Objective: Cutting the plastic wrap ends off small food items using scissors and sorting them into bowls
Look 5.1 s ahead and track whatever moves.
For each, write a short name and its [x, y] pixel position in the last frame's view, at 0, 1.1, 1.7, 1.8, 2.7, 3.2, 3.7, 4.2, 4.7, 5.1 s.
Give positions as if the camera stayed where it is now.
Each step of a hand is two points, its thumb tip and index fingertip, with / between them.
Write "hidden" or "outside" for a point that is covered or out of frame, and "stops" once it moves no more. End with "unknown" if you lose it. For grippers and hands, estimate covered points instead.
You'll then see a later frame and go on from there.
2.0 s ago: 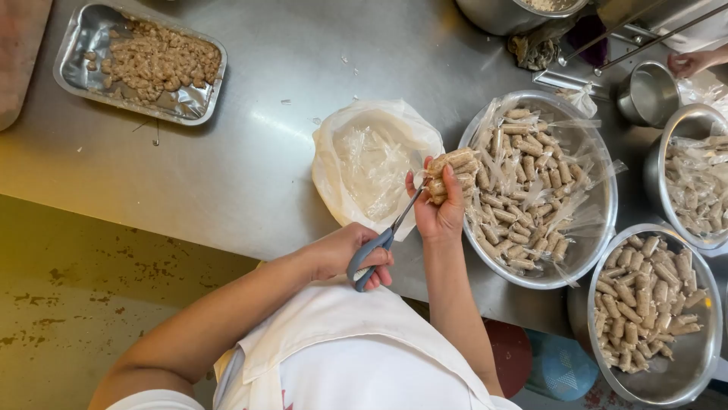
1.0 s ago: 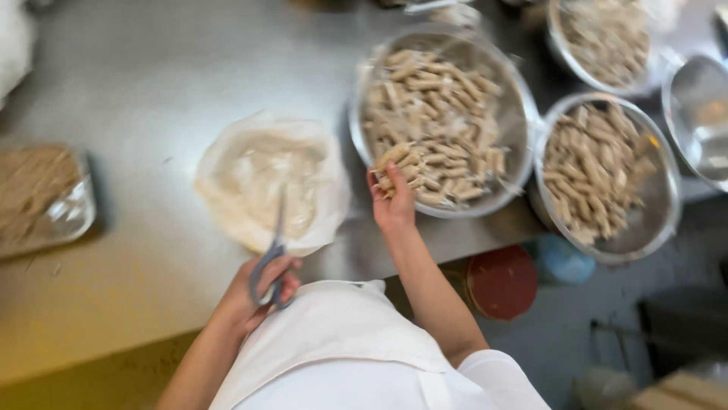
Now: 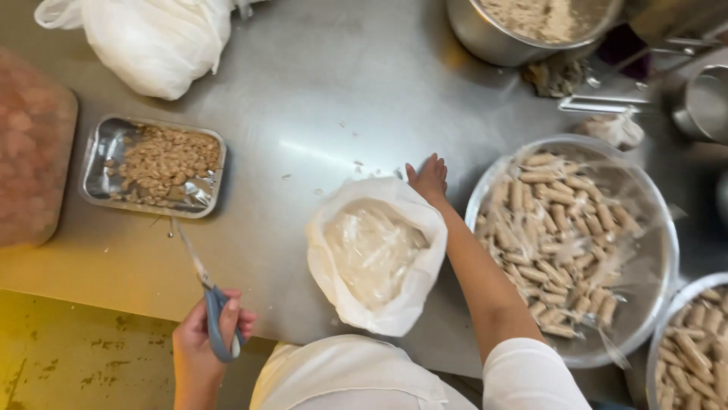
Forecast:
grey-handled scissors: [210, 293] [271, 200] [308, 185] [314, 182] [316, 192] [317, 192] [317, 221] [302, 248] [346, 278] [396, 289]
open white plastic bag of wrap trimmings: [377, 253] [377, 253] [374, 265] [373, 262] [369, 243] [376, 235] [375, 243] stops
left hand: [234, 302]/[241, 297] [292, 211]/[265, 187] [322, 220]/[319, 193] [325, 217]/[322, 192] [334, 218]/[309, 183] [326, 219]/[314, 192] [330, 248]/[314, 219] [322, 269]/[309, 247] [362, 291]/[354, 269] [405, 299]/[398, 276]
right hand: [408, 165]/[437, 156] [421, 144]/[423, 141] [402, 237]/[397, 231] [403, 228]/[398, 222] [418, 256]/[455, 242] [356, 270]/[360, 253] [382, 272]/[375, 262] [518, 278]/[515, 264] [564, 295]/[566, 290] [568, 291]/[555, 282]

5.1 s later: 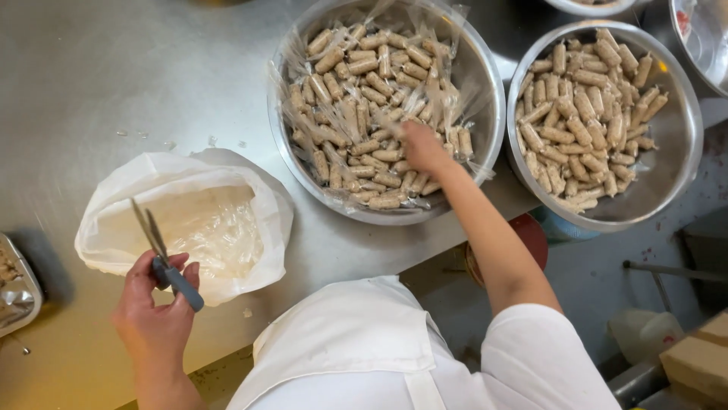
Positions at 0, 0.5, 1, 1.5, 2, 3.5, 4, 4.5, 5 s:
grey-handled scissors: [166, 264] [191, 265] [215, 262] [228, 257] [216, 265] [201, 326] [191, 328] [195, 327] [175, 339]
bunch of small wrapped sausages: hidden [419, 156] [420, 156] [387, 147] [421, 92] [234, 237] [230, 225] [228, 240] [235, 233]
left hand: [192, 265]/[156, 251] [209, 272]/[185, 258] [226, 270]/[202, 253] [232, 262]/[215, 248] [222, 270]/[202, 256] [216, 352]/[206, 359] [204, 360]/[193, 364] [201, 360]/[201, 351] [185, 372]/[196, 367]
right hand: [410, 148]/[397, 147] [429, 162]/[420, 161] [419, 165]/[410, 151] [393, 173]/[378, 149] [418, 116]/[410, 75] [251, 250]/[228, 236] [247, 239]/[226, 224] [239, 264]/[218, 242] [254, 247]/[230, 232]

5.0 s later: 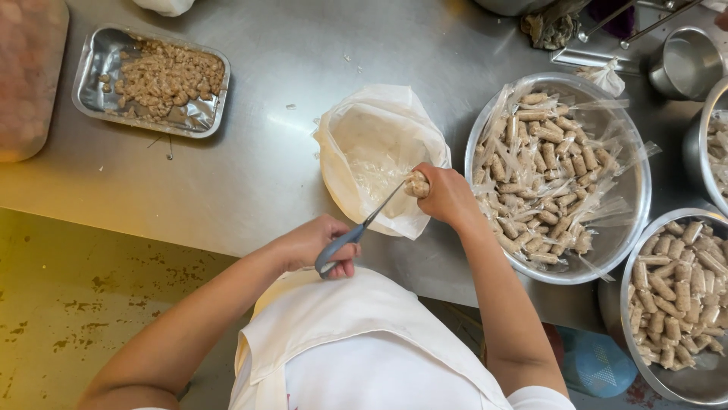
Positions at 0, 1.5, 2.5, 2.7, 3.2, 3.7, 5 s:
grey-handled scissors: [362, 227] [399, 243] [398, 229] [394, 222] [391, 222] [387, 225] [430, 220]
bunch of small wrapped sausages: [419, 183] [482, 152] [464, 154] [458, 157] [444, 166] [442, 170] hidden
left hand: [358, 255]/[357, 258] [405, 271]/[405, 283] [405, 254]/[401, 262] [401, 241]/[397, 251] [399, 243]/[398, 249] [393, 243]/[396, 252] [439, 236]/[436, 244]
right hand: [426, 203]/[413, 180] [479, 148]/[477, 134] [465, 146]/[459, 132] [458, 147]/[450, 137] [443, 156]/[437, 148] [441, 158]/[440, 157] [549, 226]/[555, 197]

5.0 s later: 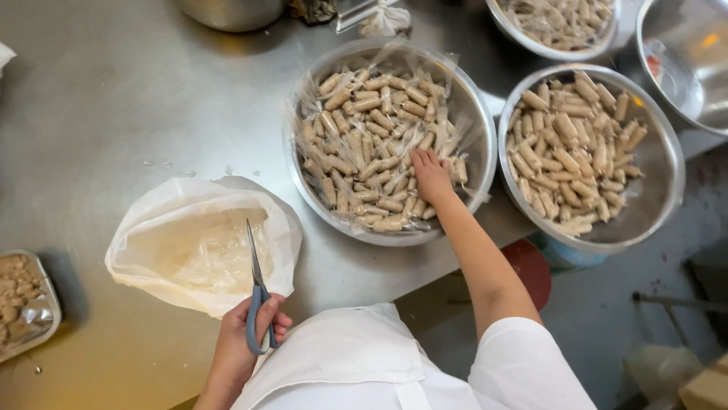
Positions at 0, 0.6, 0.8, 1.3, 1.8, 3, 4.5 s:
grey-handled scissors: [259, 289] [274, 264] [272, 265] [276, 274] [267, 302] [202, 344] [187, 357]
bunch of small wrapped sausages: hidden [384, 94] [386, 96] [397, 151] [374, 176] [252, 250] [226, 259]
left hand: [275, 299]/[285, 302] [292, 272]/[297, 277] [290, 272]/[295, 277] [296, 283]/[297, 286] [287, 312]/[288, 307] [211, 379]/[214, 368] [195, 381]/[209, 384]
right hand: [425, 179]/[412, 151] [380, 112]/[395, 88] [393, 110]/[397, 79] [412, 166]/[394, 161] [383, 191]/[372, 160] [259, 284]/[247, 261] [214, 255]/[212, 251]

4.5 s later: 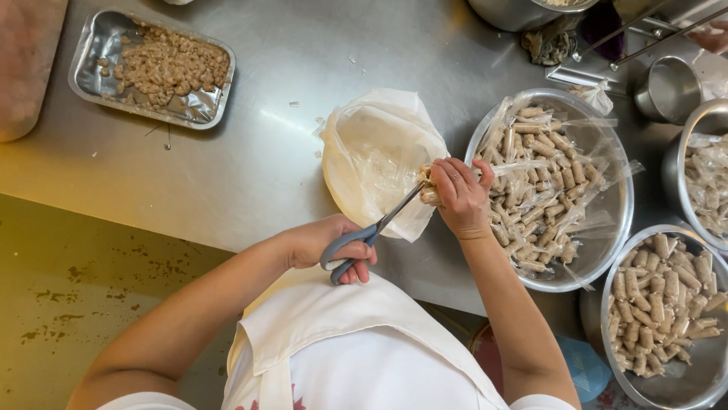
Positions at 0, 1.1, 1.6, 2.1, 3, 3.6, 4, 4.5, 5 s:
grey-handled scissors: [373, 231] [360, 225] [408, 244] [404, 237] [394, 225] [376, 215] [374, 224] [347, 216] [371, 196]
bunch of small wrapped sausages: [438, 183] [432, 186] [484, 155] [470, 163] [457, 169] [441, 173] [435, 171] [422, 174] [607, 300]
left hand: [371, 254]/[372, 263] [363, 246]/[358, 253] [414, 274]/[408, 281] [409, 263]/[403, 269] [401, 247]/[399, 258] [383, 230]/[382, 244] [374, 249]/[373, 258] [348, 233]/[345, 246] [375, 212]/[375, 224]
right hand: [430, 173]/[433, 170] [423, 177]/[428, 172] [483, 150]/[478, 135] [476, 159]/[467, 143] [456, 161]/[454, 147] [440, 162]/[440, 150] [436, 160]/[433, 149] [421, 160]/[423, 156] [616, 311]/[611, 296]

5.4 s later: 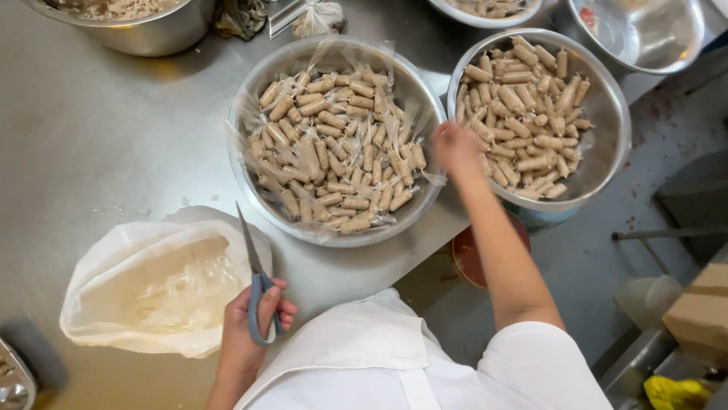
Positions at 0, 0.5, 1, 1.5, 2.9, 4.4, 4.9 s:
grey-handled scissors: [258, 277] [270, 270] [252, 269] [268, 243] [255, 252] [183, 373] [173, 379]
bunch of small wrapped sausages: hidden hidden [362, 85] [353, 86] [306, 72] [210, 273] [213, 273]
left hand: [276, 288]/[285, 288] [291, 273]/[297, 273] [274, 270]/[280, 269] [290, 246]/[293, 246] [276, 258]/[273, 254] [200, 406]/[195, 399] outside/[188, 401]
right hand: [442, 135]/[440, 138] [402, 177]/[398, 157] [361, 104]/[354, 101] [359, 94]/[356, 92] [314, 89]/[306, 61] [222, 289]/[202, 268] [224, 268]/[209, 263]

